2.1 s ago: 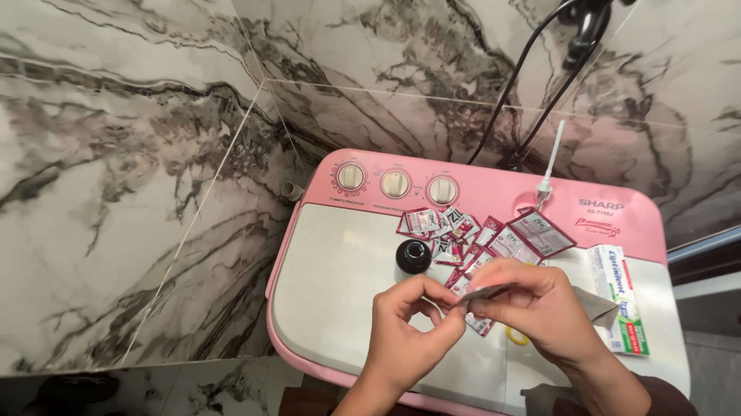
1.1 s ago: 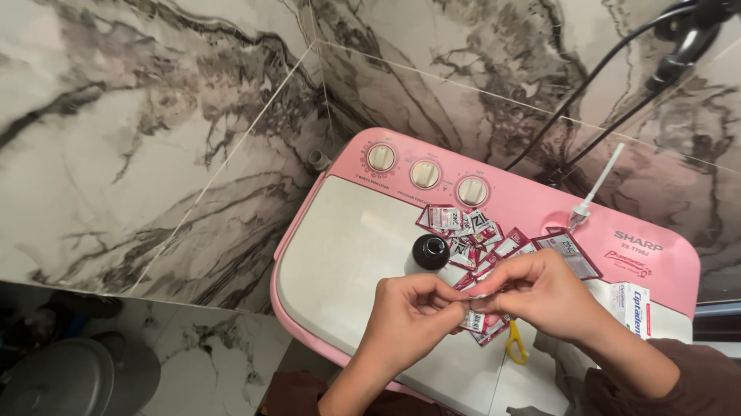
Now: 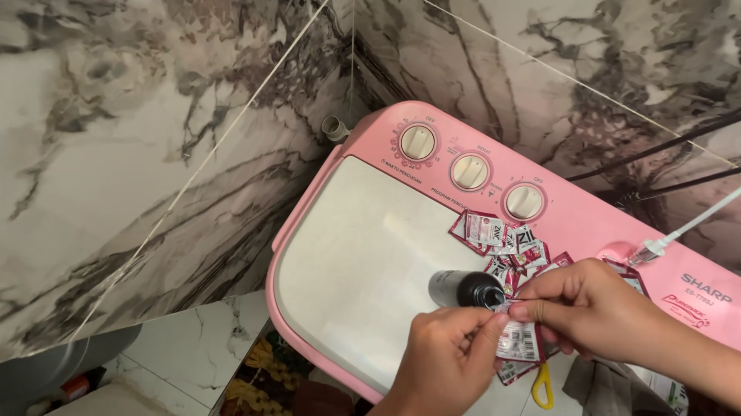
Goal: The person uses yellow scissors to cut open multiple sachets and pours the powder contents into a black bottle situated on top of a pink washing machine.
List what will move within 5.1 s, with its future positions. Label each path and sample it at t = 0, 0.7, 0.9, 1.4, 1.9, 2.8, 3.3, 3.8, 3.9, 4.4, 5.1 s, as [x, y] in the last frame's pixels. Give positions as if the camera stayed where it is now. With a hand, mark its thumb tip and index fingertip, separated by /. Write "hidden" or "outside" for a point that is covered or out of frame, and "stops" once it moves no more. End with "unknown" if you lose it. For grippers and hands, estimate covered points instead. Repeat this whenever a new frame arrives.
yellow-handled scissors: [544, 381] [544, 381] [544, 381] [544, 381] [544, 381] [544, 381] [544, 381] [544, 381] [547, 364] [590, 363] [697, 387]
strip of Zinc sachets: [553, 270] [553, 270] [553, 270] [553, 270] [553, 270] [553, 270] [553, 270] [529, 300] [527, 302] [527, 283] [565, 313]
single Zinc sachet: [518, 336] [522, 327] [524, 327] [523, 326] [556, 335] [536, 299] stops
left hand: [504, 322]/[501, 335] [503, 318]/[492, 333] [504, 318]/[492, 336] [501, 312]/[492, 331] [530, 348]/[518, 345] outside/[553, 408] [544, 413]/[538, 397] [514, 383]/[516, 372] [519, 385]/[521, 374] [579, 299]/[604, 269] outside
right hand: [514, 309]/[519, 325] [518, 310]/[524, 320] [520, 309]/[530, 316] [524, 304]/[519, 309] [554, 308]/[549, 309] outside [581, 395]/[587, 391] [556, 391]/[588, 348] [545, 388]/[579, 342] [597, 372]/[601, 349] [683, 384]/[675, 360]

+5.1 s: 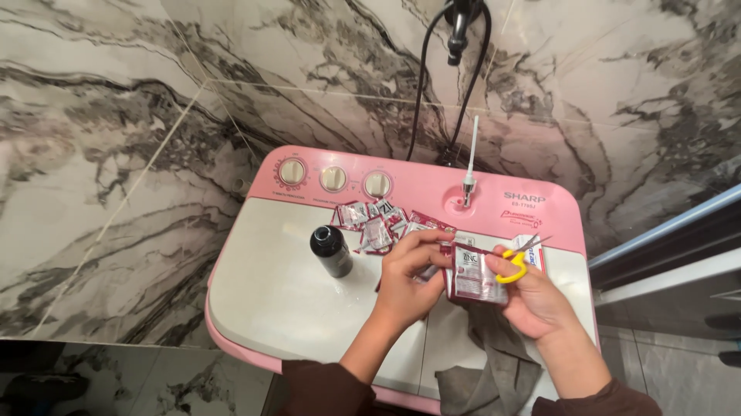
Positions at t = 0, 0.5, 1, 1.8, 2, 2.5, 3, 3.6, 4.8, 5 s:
yellow-handled scissors: [513, 261] [544, 260] [520, 255] [534, 325] [532, 327] [528, 326] [533, 327] [524, 329] [510, 332] [509, 329]
strip of Zinc sachets: [461, 263] [463, 274] [447, 264] [431, 287] [433, 289] [439, 294] [440, 293] [444, 293] [453, 298] [453, 297]
left hand: [443, 269]/[448, 264] [453, 273]/[438, 265] [456, 280]/[448, 250] [441, 310]/[433, 264] [441, 312]/[433, 264] [447, 315]/[440, 266] [448, 316]/[441, 268] [457, 322]/[448, 271] [467, 335]/[462, 273] [470, 336]/[466, 274]
right hand: [494, 260]/[492, 249] [520, 272]/[521, 240] [498, 264]/[501, 242] [542, 369]/[517, 340] [548, 375]/[521, 342] [543, 372]/[512, 338] [548, 373]/[520, 341] [539, 370]/[512, 340] [515, 365]/[500, 339] [511, 361]/[505, 340]

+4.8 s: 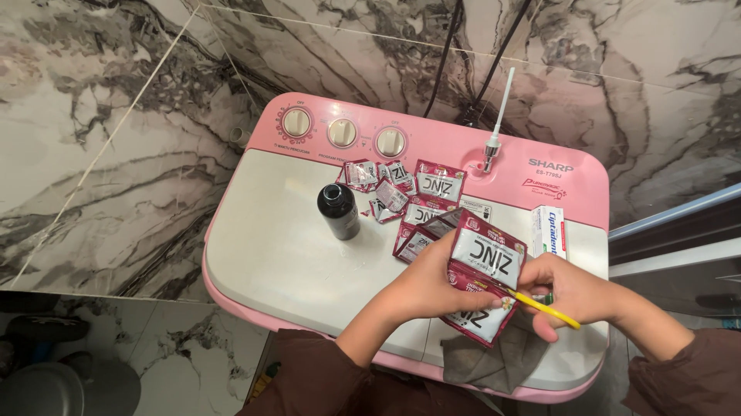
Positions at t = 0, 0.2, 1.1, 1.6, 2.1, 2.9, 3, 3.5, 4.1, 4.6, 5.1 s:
yellow-handled scissors: [528, 302] [525, 298] [524, 304] [532, 309] [526, 304] [505, 293] [504, 290] [561, 249] [546, 233] [470, 298] [454, 294]
strip of Zinc sachets: [477, 266] [475, 263] [485, 257] [514, 272] [492, 261] [417, 206] [418, 207] [369, 139] stops
single Zinc sachet with logo: hidden hidden hidden hidden hidden hidden hidden [483, 246] [454, 227] [386, 193] [379, 212]
single Zinc sachet with barcode: hidden hidden hidden hidden hidden hidden hidden [521, 251] [508, 232] [443, 181] [433, 196]
left hand: [493, 305]/[489, 240] [496, 307]/[494, 242] [486, 300]/[488, 255] [484, 309]/[509, 258] [486, 305]/[513, 254] [467, 297]/[502, 247] [467, 292]/[498, 239] [496, 249]/[496, 243] [443, 203]/[462, 199] [387, 190]/[398, 175] [392, 223]/[382, 194]
right hand: [532, 335]/[516, 308] [526, 330]/[519, 309] [516, 328]/[506, 328] [536, 327]/[535, 328] [521, 331]/[531, 316] [493, 310]/[500, 306] [493, 309]/[505, 304] [528, 264]/[529, 242] [522, 244]/[520, 218] [442, 312]/[438, 280] [442, 326]/[437, 300]

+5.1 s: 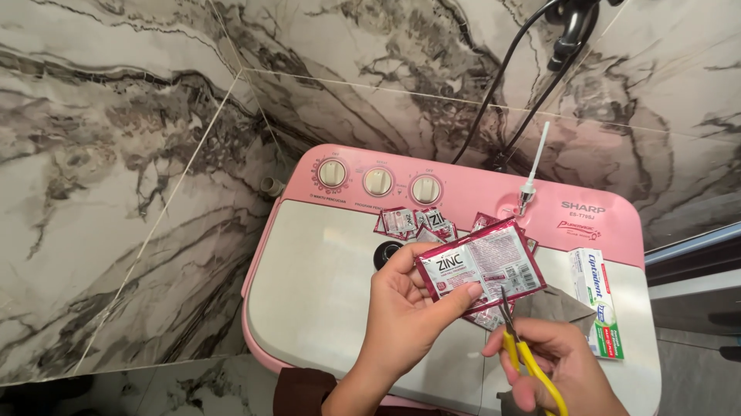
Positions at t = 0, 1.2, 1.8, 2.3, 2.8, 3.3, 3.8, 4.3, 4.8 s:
yellow-handled scissors: [518, 347] [519, 348] [520, 345] [520, 342] [523, 339] [525, 336] [529, 331] [545, 332] [552, 336]
single Zinc sachet with logo: [453, 275] [465, 282] [472, 287] [479, 294] [483, 301] [485, 308] [494, 313] [511, 315] [517, 316]
single Zinc sachet with barcode: [509, 260] [519, 270] [519, 272] [526, 276] [520, 277] [534, 286] [543, 286] [557, 298] hidden
left hand: [470, 288]/[452, 255] [485, 299]/[465, 262] [494, 305]/[475, 267] [498, 313]/[482, 276] [503, 317]/[488, 281] [488, 287]/[489, 291] [503, 291]/[505, 292] [523, 294]/[522, 298] [530, 299]/[532, 303]
right hand: [516, 385]/[495, 350] [506, 373]/[498, 350] [508, 377]/[504, 352] [503, 372]/[503, 346] [511, 369]/[501, 338] [517, 363]/[501, 325] [513, 359]/[507, 325] [541, 361]/[520, 332] [562, 369]/[523, 334]

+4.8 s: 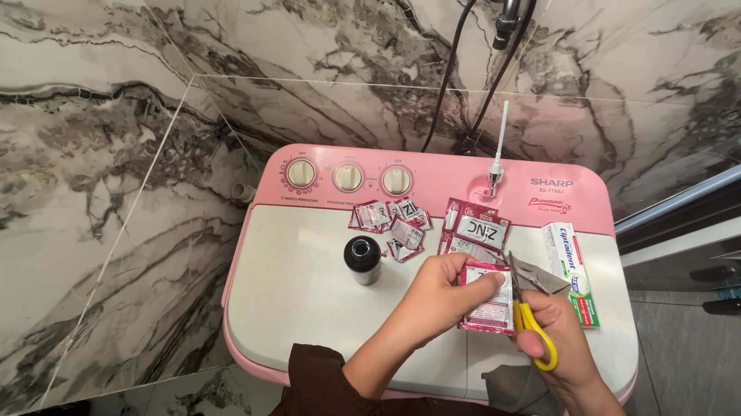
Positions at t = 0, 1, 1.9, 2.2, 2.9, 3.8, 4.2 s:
yellow-handled scissors: [526, 313] [541, 265] [537, 248] [514, 254] [460, 235] stops
single Zinc sachet with logo: [486, 298] [491, 263] [445, 272] [441, 283] [390, 276] [397, 272] [401, 273]
left hand: [497, 280]/[500, 284] [445, 248]/[477, 244] [453, 269]/[454, 258] [451, 273]/[451, 263] [402, 261]/[406, 258] [407, 260]/[409, 256] [408, 262]/[406, 256]
right hand: [534, 345]/[500, 314] [509, 279]/[513, 261] [499, 266]/[511, 241] [471, 269]/[490, 245] [417, 256]/[439, 230] [429, 260]/[434, 234] [427, 257]/[437, 232]

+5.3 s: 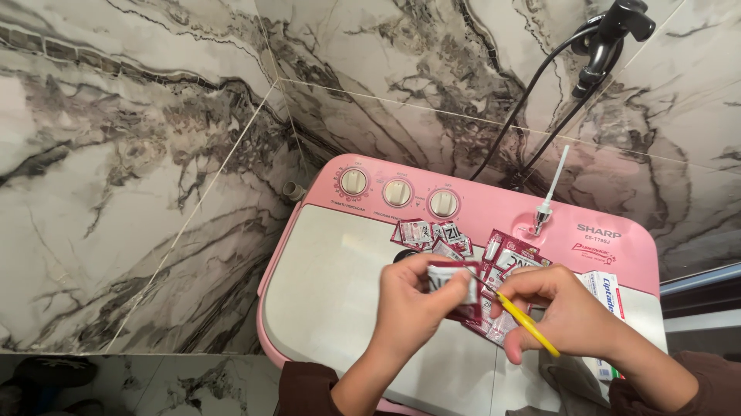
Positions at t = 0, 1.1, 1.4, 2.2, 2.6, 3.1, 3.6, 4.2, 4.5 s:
yellow-handled scissors: [512, 310] [501, 274] [498, 265] [494, 253] [487, 252] [502, 252] [502, 280] [500, 288] [500, 288]
single Zinc sachet with logo: [454, 287] [471, 263] [463, 255] [464, 249] [439, 243] [449, 248] [461, 251] [441, 221] [429, 230]
left hand: [464, 272]/[466, 269] [480, 247]/[483, 246] [476, 242]/[476, 245] [477, 238]/[471, 245] [452, 226]/[452, 231] [460, 234]/[461, 235] [461, 246]/[461, 239] [400, 232]/[410, 198] [414, 243]/[406, 219]
right hand: [502, 352]/[497, 313] [490, 306]/[498, 290] [489, 295]/[493, 273] [485, 273]/[491, 260] [476, 269]/[481, 261] [501, 279]/[508, 236] [503, 263]/[499, 266] [462, 221]/[449, 209] [452, 228]/[443, 217]

